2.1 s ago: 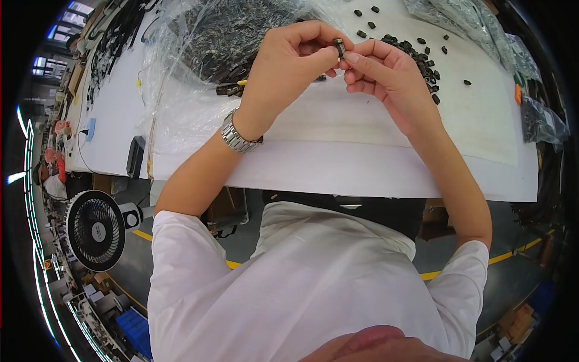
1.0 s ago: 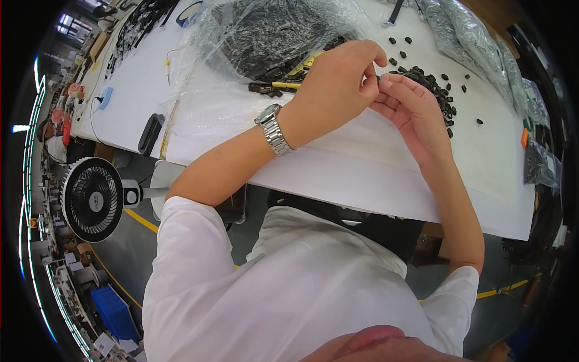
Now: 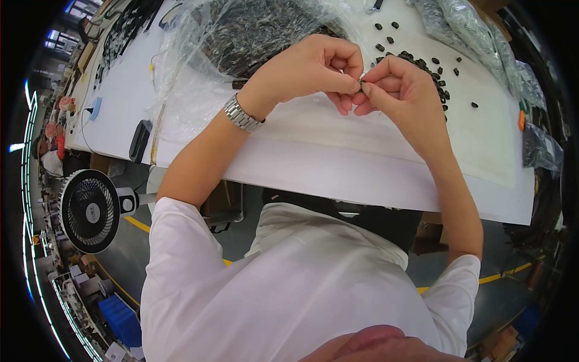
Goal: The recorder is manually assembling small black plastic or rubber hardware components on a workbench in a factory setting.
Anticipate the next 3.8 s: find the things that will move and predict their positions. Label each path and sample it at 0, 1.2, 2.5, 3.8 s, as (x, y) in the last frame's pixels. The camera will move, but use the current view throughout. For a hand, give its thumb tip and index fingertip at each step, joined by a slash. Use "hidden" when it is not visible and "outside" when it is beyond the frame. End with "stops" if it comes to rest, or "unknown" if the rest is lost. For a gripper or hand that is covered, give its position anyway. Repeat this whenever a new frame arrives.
small black loop piece: (361, 83) (374, 58) (366, 65) (371, 53)
left hand: (361, 86)/(354, 84) (370, 62)/(372, 52) (362, 68)/(362, 61) (363, 49)/(364, 51)
right hand: (369, 85)/(368, 85) (382, 66)/(379, 51) (372, 73)/(366, 62) (377, 60)/(364, 59)

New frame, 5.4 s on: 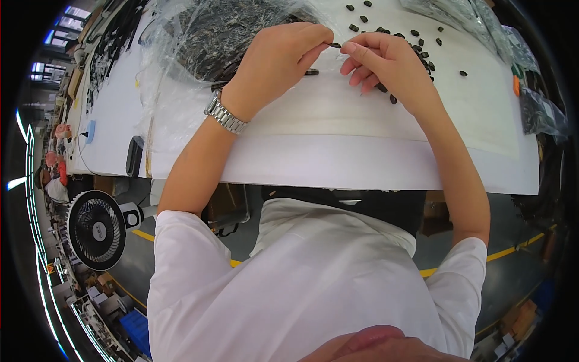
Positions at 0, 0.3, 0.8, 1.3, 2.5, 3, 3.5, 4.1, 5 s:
small black loop piece: (334, 45) (341, 44) (343, 41) (341, 43) (339, 44) (343, 46) (343, 55) (344, 66) (346, 34)
left hand: (325, 47)/(328, 39) (338, 47)/(341, 35) (338, 46)/(341, 38) (337, 48)/(340, 40) (333, 48)/(338, 42) (338, 52)/(332, 46) (339, 51)/(331, 49) (338, 62)/(338, 66) (341, 36)/(346, 44)
right hand: (350, 51)/(348, 53) (358, 45)/(346, 50) (362, 45)/(349, 47) (361, 46)/(348, 50) (358, 45)/(345, 54) (346, 51)/(348, 55) (350, 37)/(342, 46) (347, 58)/(344, 61) (356, 37)/(356, 34)

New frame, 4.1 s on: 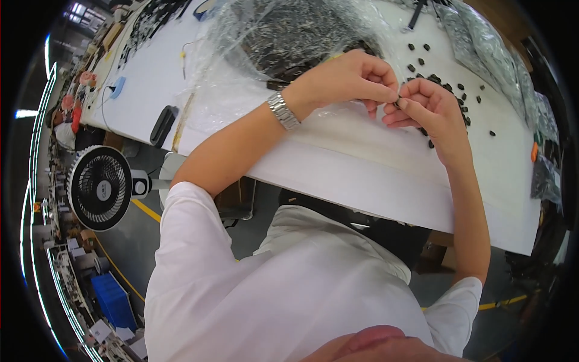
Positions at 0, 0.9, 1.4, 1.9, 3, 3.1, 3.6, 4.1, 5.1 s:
small black loop piece: (398, 102) (410, 76) (412, 87) (406, 81) (403, 79) (400, 80) (404, 80) (405, 81) hidden
left hand: (395, 98)/(392, 101) (407, 77)/(407, 85) (403, 77)/(415, 81) (403, 85)/(403, 77) (392, 78)/(393, 74) (391, 77)/(391, 73) (395, 80)/(395, 74) (401, 78)/(403, 79) (356, 56)/(359, 51)
right hand: (403, 96)/(399, 98) (416, 81)/(417, 78) (421, 90)/(417, 78) (410, 89)/(407, 76) (408, 85)/(404, 74) (407, 87)/(399, 76) (412, 85)/(401, 75) (415, 83)/(400, 78) (462, 95)/(466, 98)

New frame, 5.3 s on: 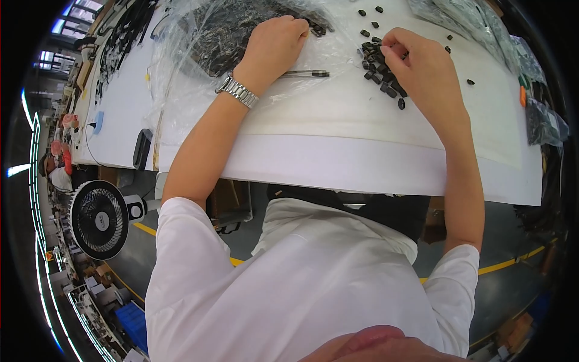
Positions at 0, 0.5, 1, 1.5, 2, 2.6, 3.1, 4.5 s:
small black loop piece: hidden hidden (349, 51) (354, 57) (350, 60) (350, 55) (349, 51) (358, 40)
left hand: (300, 35)/(303, 30) (297, 34)/(301, 29) (345, 54)/(344, 61) (348, 58)/(349, 63) (348, 58)/(347, 63) (342, 51)/(337, 51) (342, 51)/(337, 50) (348, 33)/(359, 39)
right hand: (390, 47)/(393, 47) (360, 66)/(362, 61) (358, 50)/(346, 44) (362, 46)/(356, 49) (351, 51)/(349, 52) (348, 46)/(352, 56) (356, 48)/(348, 53) (368, 40)/(365, 32)

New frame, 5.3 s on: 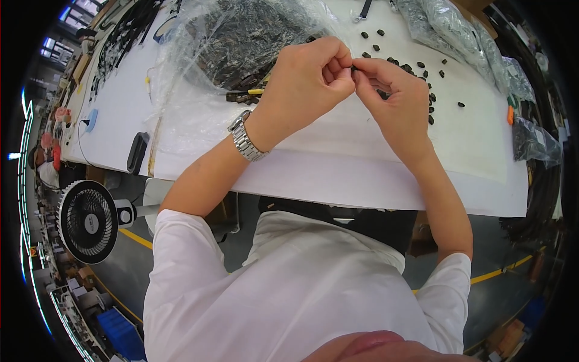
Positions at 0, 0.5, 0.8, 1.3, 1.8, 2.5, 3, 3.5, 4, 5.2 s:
left hand: (346, 72)/(345, 66) (349, 70)/(346, 66) (348, 70)/(346, 63) (343, 71)/(344, 63) (350, 63)/(348, 61) (353, 60)/(354, 63) (353, 64)/(350, 61) (352, 71)/(350, 64) (350, 71)/(352, 65) (320, 56)/(321, 51)
right hand: (361, 74)/(356, 64) (360, 75)/(354, 70) (359, 75)/(356, 71) (358, 77)/(357, 69) (362, 67)/(353, 63) (368, 64)/(353, 63) (367, 68)/(353, 75) (369, 69)/(359, 78) (371, 68)/(357, 76) (345, 91)/(342, 86)

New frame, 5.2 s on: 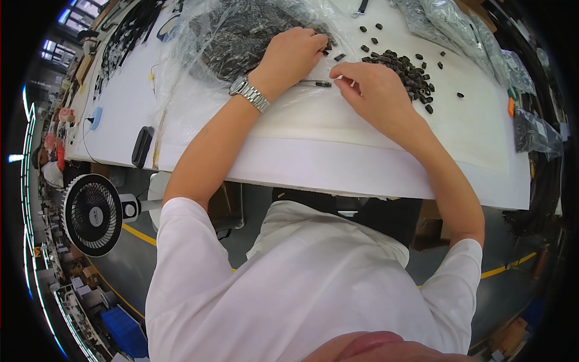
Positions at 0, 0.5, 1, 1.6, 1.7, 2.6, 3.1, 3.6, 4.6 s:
small black loop piece: hidden hidden (341, 55) (347, 57) (347, 57) (345, 66) (346, 60) (345, 59) (345, 73)
left hand: (317, 50)/(318, 45) (313, 51)/(318, 44) (338, 51)/(341, 49) (343, 58)/(350, 51) (343, 58)/(349, 51) (337, 64)/(335, 59) (339, 59)/(338, 51) (342, 59)/(345, 49) (336, 68)/(336, 66)
right hand: (342, 82)/(339, 77) (334, 91)/(330, 87) (351, 58)/(342, 57) (361, 60)/(348, 59) (361, 60)/(348, 60) (351, 70)/(348, 73) (353, 64)/(348, 67) (356, 57)/(348, 62) (352, 68)/(346, 71)

